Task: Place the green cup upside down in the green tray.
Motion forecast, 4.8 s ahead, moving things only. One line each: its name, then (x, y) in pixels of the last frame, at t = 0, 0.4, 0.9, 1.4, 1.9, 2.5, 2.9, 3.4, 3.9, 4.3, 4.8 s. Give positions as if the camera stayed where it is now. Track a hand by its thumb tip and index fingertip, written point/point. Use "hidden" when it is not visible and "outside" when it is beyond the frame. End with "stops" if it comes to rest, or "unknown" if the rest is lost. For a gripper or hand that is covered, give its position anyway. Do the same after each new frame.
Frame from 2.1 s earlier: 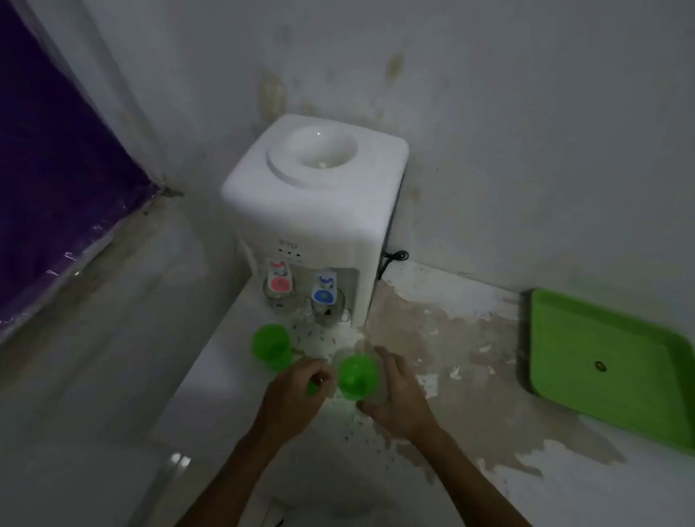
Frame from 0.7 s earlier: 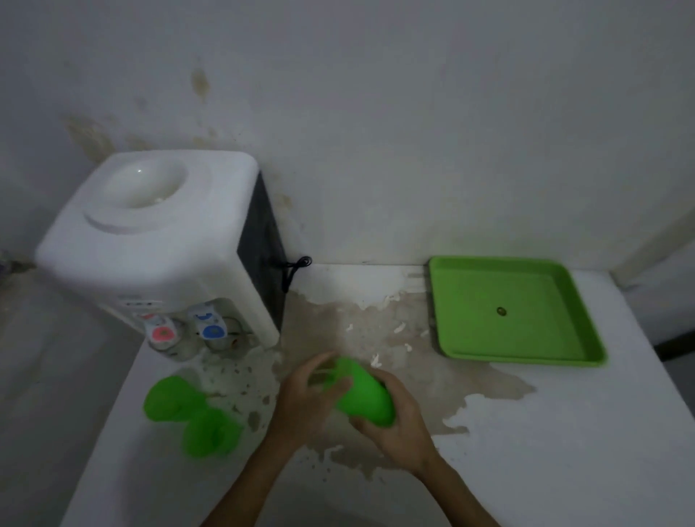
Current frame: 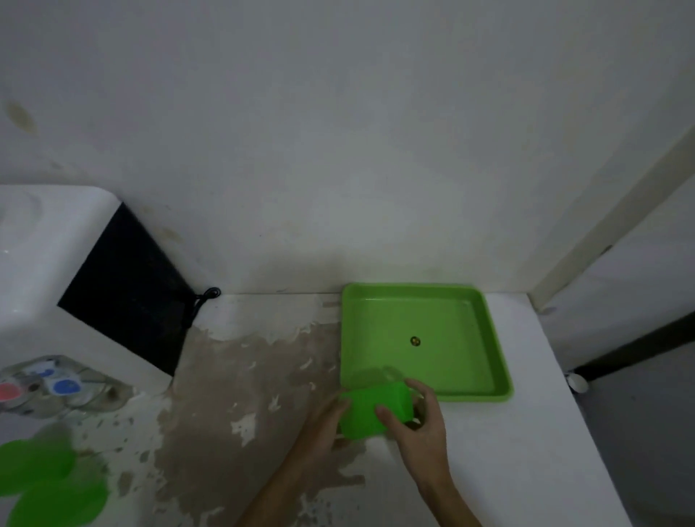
green plastic cup: (377, 409) (382, 361) (368, 366) stops
green plastic cup: (60, 503) (60, 503) (60, 503) (60, 503) (60, 503) (60, 503) (60, 503) (78, 505) (182, 475) (310, 434) (401, 401)
left hand: (347, 402)/(354, 397) (336, 379)/(342, 368) (347, 383)/(341, 380) (343, 391)/(340, 382) (262, 459)/(263, 461) (43, 522)/(38, 497) (70, 525)/(71, 470) (69, 502)/(74, 473) (155, 449)/(169, 445) (286, 438)/(291, 425) (356, 423)/(362, 416)
right hand: (378, 415)/(401, 385) (371, 370)/(389, 341) (360, 374)/(373, 343) (367, 387)/(387, 341) (323, 432)/(323, 427) (158, 477)/(150, 479) (129, 464)/(119, 468) (133, 468)/(125, 470) (166, 476)/(189, 450) (303, 451)/(323, 405) (395, 410)/(418, 373)

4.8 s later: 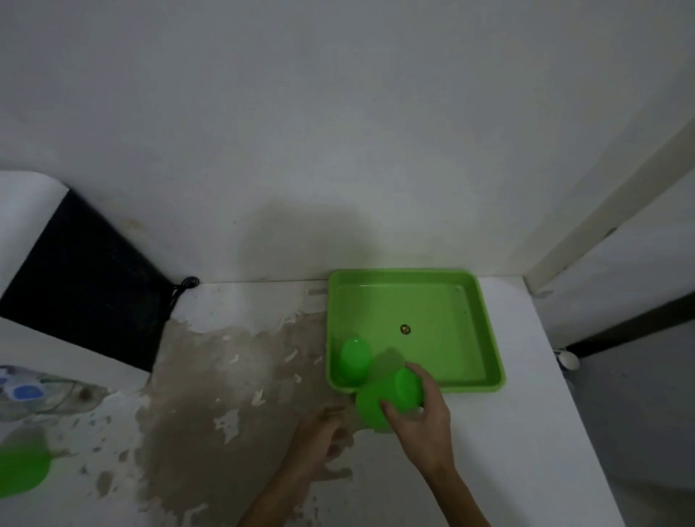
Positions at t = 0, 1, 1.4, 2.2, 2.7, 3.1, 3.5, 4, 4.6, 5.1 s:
green plastic cup: (389, 397) (399, 361) stops
green plastic cup: (20, 469) (20, 469) (20, 469) (20, 469) (20, 469) (20, 469) (20, 469) (8, 461) (142, 449) (264, 451)
left hand: (341, 421)/(348, 413) (360, 379)/(345, 345) (358, 383)/(344, 347) (253, 455)/(256, 444) outside outside (7, 505)/outside outside (96, 470)/(91, 437) (235, 459)/(239, 442)
right hand: (381, 408)/(407, 368) (390, 374)/(404, 337) (392, 372)/(404, 333) (318, 437)/(310, 437) (144, 501)/(133, 502) (84, 492)/(97, 457) (75, 478)/(96, 444) (89, 470)/(100, 449) (130, 474)/(142, 447) (251, 473)/(271, 430)

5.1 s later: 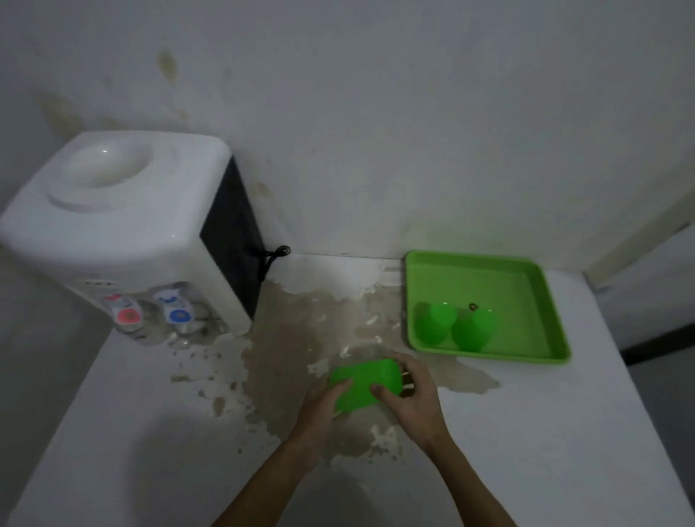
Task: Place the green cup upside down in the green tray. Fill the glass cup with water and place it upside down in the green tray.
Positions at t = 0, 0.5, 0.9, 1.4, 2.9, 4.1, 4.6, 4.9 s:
green plastic cup: (366, 384) (488, 363) (517, 338) (505, 337) (517, 337) stops
left hand: (350, 383)/(348, 373) (488, 365)/(486, 362) (478, 349)/(482, 343) (472, 345)/(476, 339) (401, 387)/(407, 382) (159, 385)/(163, 378) (168, 358)/(164, 351) (166, 353)/(159, 346)
right hand: (371, 389)/(385, 359) (497, 370)/(514, 344) (516, 339)/(540, 322) (504, 343)/(529, 319) (492, 370)/(498, 362) (212, 362)/(223, 339) (176, 350)/(201, 313) (170, 342)/(200, 309)

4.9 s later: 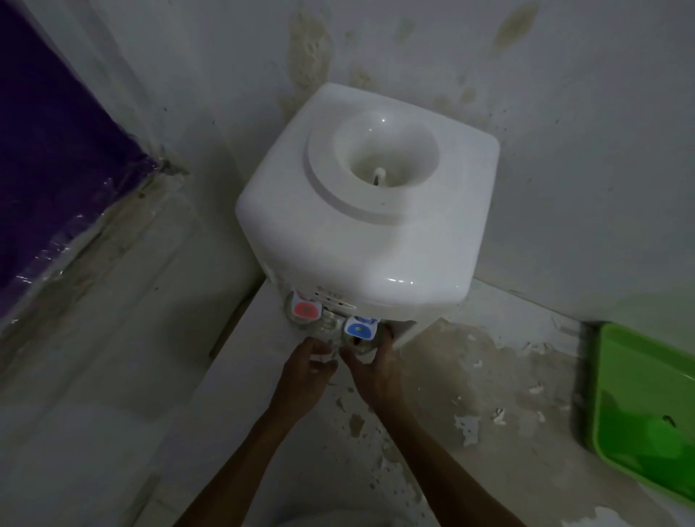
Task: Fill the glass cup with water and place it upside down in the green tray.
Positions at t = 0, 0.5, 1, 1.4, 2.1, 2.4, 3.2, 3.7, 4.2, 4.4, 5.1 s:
clear glass mug: (359, 341) (358, 351) (387, 407) (473, 449) outside outside (657, 386) (639, 388) stops
left hand: (333, 361)/(330, 352) (338, 380)/(330, 381) (402, 424)/(396, 381) (506, 479)/(496, 424) outside outside (638, 394)/(648, 389) (627, 396)/(628, 389) (630, 412)/(650, 408) (613, 426)/(622, 423) (359, 422)/(367, 414)
right hand: (342, 351)/(374, 320) (338, 362)/(366, 332) (378, 430)/(391, 400) (463, 476)/(476, 431) outside outside (654, 408)/(661, 372) (659, 415)/(649, 366) (694, 411)/(686, 397) (678, 427)/(665, 414) (425, 401)/(421, 398)

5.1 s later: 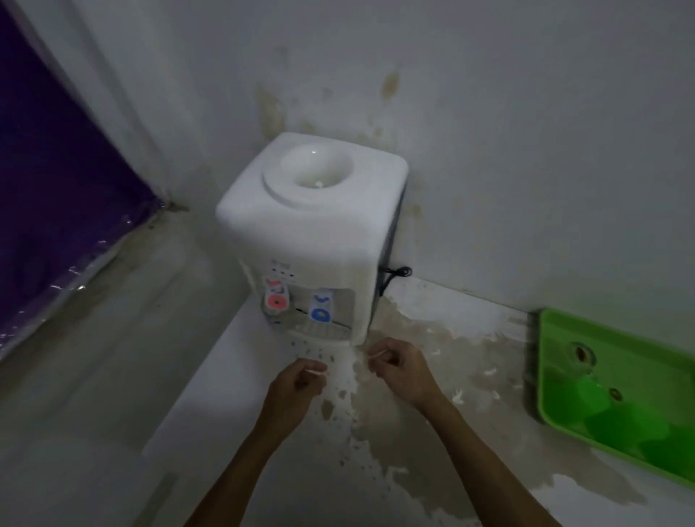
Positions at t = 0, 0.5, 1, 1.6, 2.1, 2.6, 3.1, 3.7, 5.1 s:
clear glass cup with blue print: (278, 311) (278, 311) (284, 314) (300, 351) (360, 387) (493, 426) (676, 445) outside (611, 378)
left hand: (320, 382)/(326, 376) (283, 335)/(261, 312) (297, 310)/(276, 287) (312, 363)/(299, 334) (372, 410)/(365, 365) (496, 424)/(496, 401) outside (692, 367)/(690, 360) (605, 357)/(608, 352)
right hand: (375, 365)/(372, 361) (327, 335)/(326, 318) (320, 337)/(324, 320) (330, 362)/(328, 358) (376, 368)/(349, 381) (520, 408)/(504, 408) outside outside (623, 389)/(624, 357)

